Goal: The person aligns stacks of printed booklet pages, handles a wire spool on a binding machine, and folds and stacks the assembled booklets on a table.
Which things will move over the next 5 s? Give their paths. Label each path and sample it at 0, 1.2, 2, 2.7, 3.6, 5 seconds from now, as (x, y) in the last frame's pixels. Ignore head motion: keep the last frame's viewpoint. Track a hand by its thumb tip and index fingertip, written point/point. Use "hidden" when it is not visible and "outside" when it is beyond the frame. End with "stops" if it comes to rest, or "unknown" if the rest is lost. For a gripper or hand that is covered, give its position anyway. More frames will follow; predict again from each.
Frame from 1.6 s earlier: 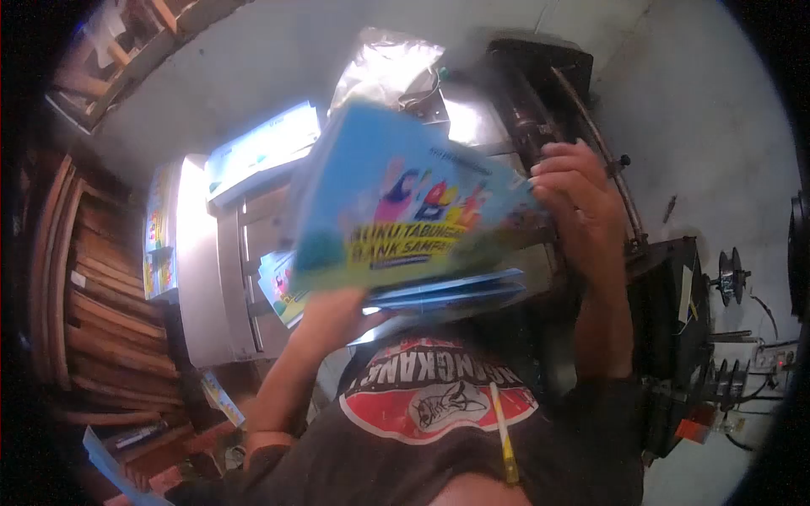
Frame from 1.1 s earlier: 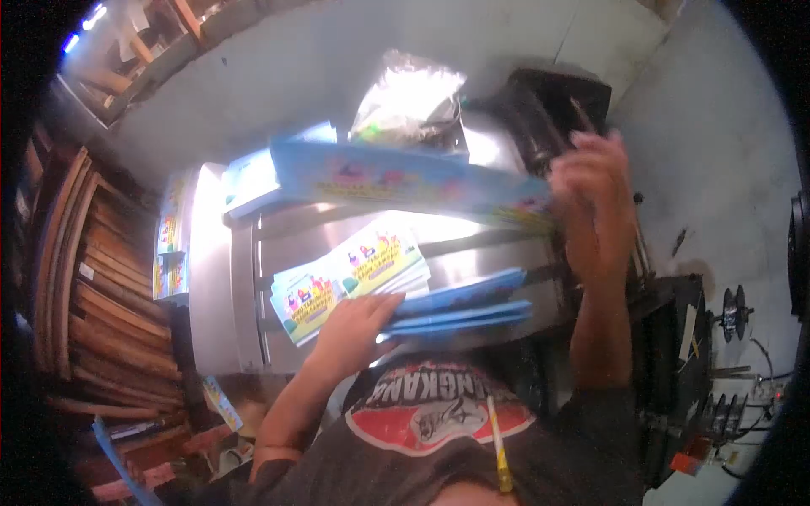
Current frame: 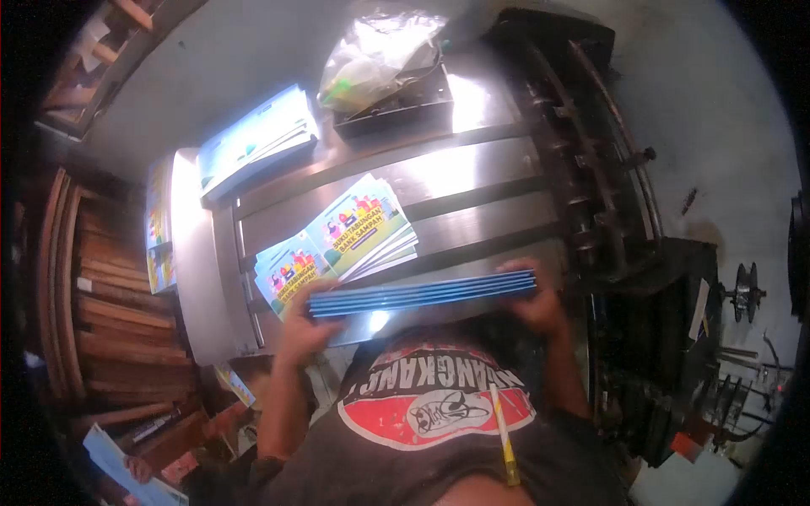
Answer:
bundle of blue booklets: (424, 293) (504, 219) (448, 229) (389, 268) (398, 282) (527, 207)
fanned pile of blue booklets: (337, 247) (352, 261) (336, 276) (358, 247) (394, 275) hidden
left hand: (351, 324)/(324, 282) (335, 279)/(313, 251) (310, 276)/(315, 251) (345, 264)/(326, 227) (327, 313)/(301, 236) (233, 161)/(241, 141)
right hand: (501, 300)/(505, 274) (525, 304)/(524, 289) (514, 279)/(523, 275) (434, 304)/(439, 281) (467, 314)/(516, 257) (522, 310)/(528, 269)

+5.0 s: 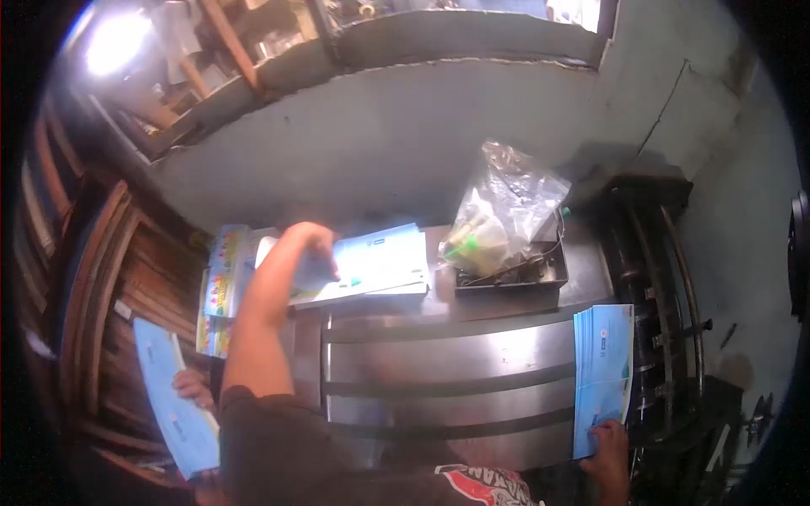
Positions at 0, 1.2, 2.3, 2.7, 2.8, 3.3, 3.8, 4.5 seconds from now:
thick stack of blue booklets: (354, 266) (460, 448) (456, 455) (454, 451) (450, 457) (461, 449) (414, 460) (470, 470)
thin bunch of blue booklets: (175, 398) (175, 398) (175, 398) (175, 398) (175, 398) (175, 398) (261, 453) (342, 450)
left hand: (332, 280)/(337, 252) (421, 459)/(413, 443) (401, 479)/(359, 446) (394, 482)/(352, 442) (396, 495)/(353, 445) (477, 480)/(476, 443) (471, 480)/(470, 461) (483, 486)/(478, 458)
right hand: (581, 462)/(594, 432) (535, 466)/(576, 402) (523, 472)/(554, 430) (521, 461)/(545, 424) (521, 465)/(539, 434) (550, 467)/(557, 431) (263, 422)/(232, 420) (342, 453)/(346, 452)

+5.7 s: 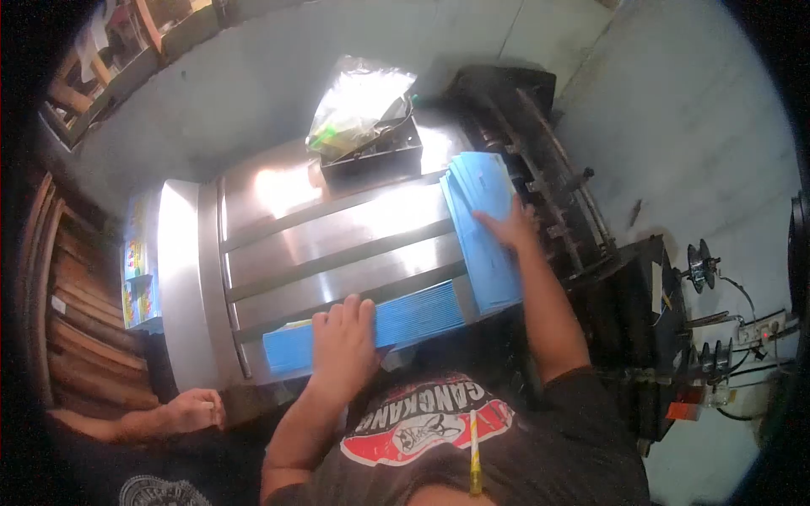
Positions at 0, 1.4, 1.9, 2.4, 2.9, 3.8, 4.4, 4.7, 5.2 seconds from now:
thick stack of blue booklets: (377, 324) (334, 320) (380, 317) (555, 457) outside outside outside outside outside
thin bunch of blue booklets: (483, 228) (424, 242) (418, 254) (418, 254) (418, 254) (418, 254) (418, 254) (418, 254) hidden
left hand: (387, 346)/(367, 305) (335, 339)/(320, 304) (363, 329)/(366, 290) (529, 462)/(554, 432) outside/(547, 501) outside outside outside outside
right hand: (473, 220)/(519, 196) (416, 274)/(452, 231) (460, 352)/(529, 299) (517, 473)/(546, 462) outside outside outside outside outside

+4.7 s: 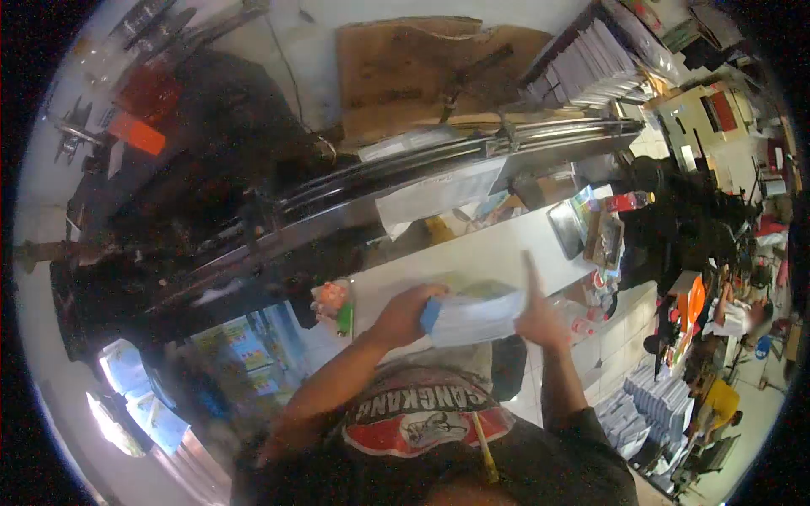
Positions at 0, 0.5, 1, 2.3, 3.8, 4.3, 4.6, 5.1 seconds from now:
thick stack of blue booklets: (473, 316) (492, 271) (492, 287) (506, 291) (495, 292) (497, 289) (498, 286) (497, 270)
left hand: (444, 323)/(442, 289) (485, 265)/(483, 241) (452, 314)/(436, 301) (485, 331)/(442, 298) (457, 322)/(437, 303) (458, 321)/(433, 301) (465, 318)/(434, 296) (468, 324)/(447, 302)
right hand: (498, 318)/(531, 255) (521, 245)/(519, 229) (521, 296)/(518, 288) (519, 333)/(517, 320) (541, 300)/(554, 254) (551, 282)/(552, 253) (550, 289)/(551, 254) (548, 282)/(550, 253)

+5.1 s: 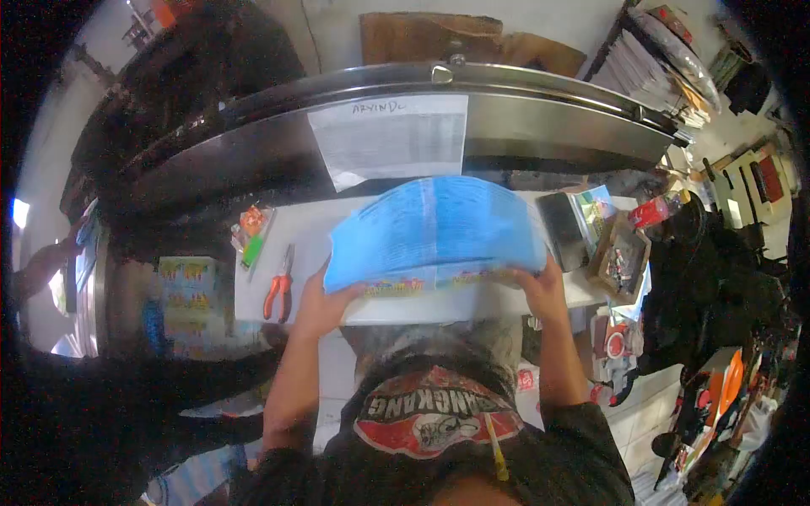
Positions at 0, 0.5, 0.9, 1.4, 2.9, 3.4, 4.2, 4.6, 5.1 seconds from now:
thick stack of blue booklets: (434, 235) (434, 255) (431, 254) (440, 252) stops
blue illustrated booklet: hidden hidden hidden (442, 251) (442, 251) (442, 251) (440, 240) (441, 232) (450, 262)
left hand: (362, 289)/(347, 250) (365, 300)/(341, 253) (371, 282)/(352, 249) (388, 244)/(375, 245) (361, 242)/(354, 241) (337, 377)/(338, 375) (376, 341)/(372, 324) (435, 305)/(427, 268) (328, 375)/(370, 346)
right hand: (510, 272)/(523, 233) (511, 278)/(535, 236) (506, 272)/(520, 239) (550, 350)/(582, 323) (574, 385)/(613, 357) (455, 303)/(448, 246) (457, 204)/(456, 196) (450, 185)/(447, 174) (457, 310)/(452, 268)

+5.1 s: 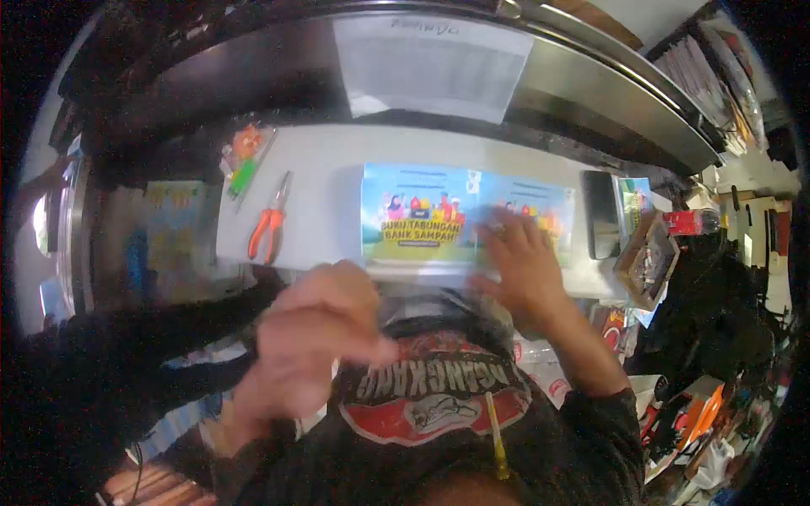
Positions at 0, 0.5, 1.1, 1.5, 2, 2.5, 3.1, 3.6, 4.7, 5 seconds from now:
blue illustrated booklet: (466, 218) (475, 207) (378, 40) (393, 41) (373, 20) stops
blue illustrated booklet: hidden hidden (465, 195) (465, 195) (474, 213) (515, 154) (602, 62) outside stops
blue illustrated booklet: hidden hidden hidden hidden hidden hidden (453, 196) (457, 189) (488, 173) (632, 46)
left hand: (319, 406)/(385, 353) (141, 489)/(289, 483) (225, 41)/(235, 46) outside (319, 68)/(297, 49) (315, 190)/(304, 165) (352, 184)/(333, 159) (369, 177)/(352, 151) (350, 182)/(342, 160) (349, 178)/(340, 160)
right hand: (478, 282)/(482, 231) (501, 262)/(491, 227) (365, 32)/(358, 21) (491, 148)/(485, 96) (487, 268)/(487, 220) (614, 126)/(599, 107) (623, 128)/(620, 100) (543, 210)/(542, 174) (610, 147)/(589, 122) (671, 97)/(661, 71)

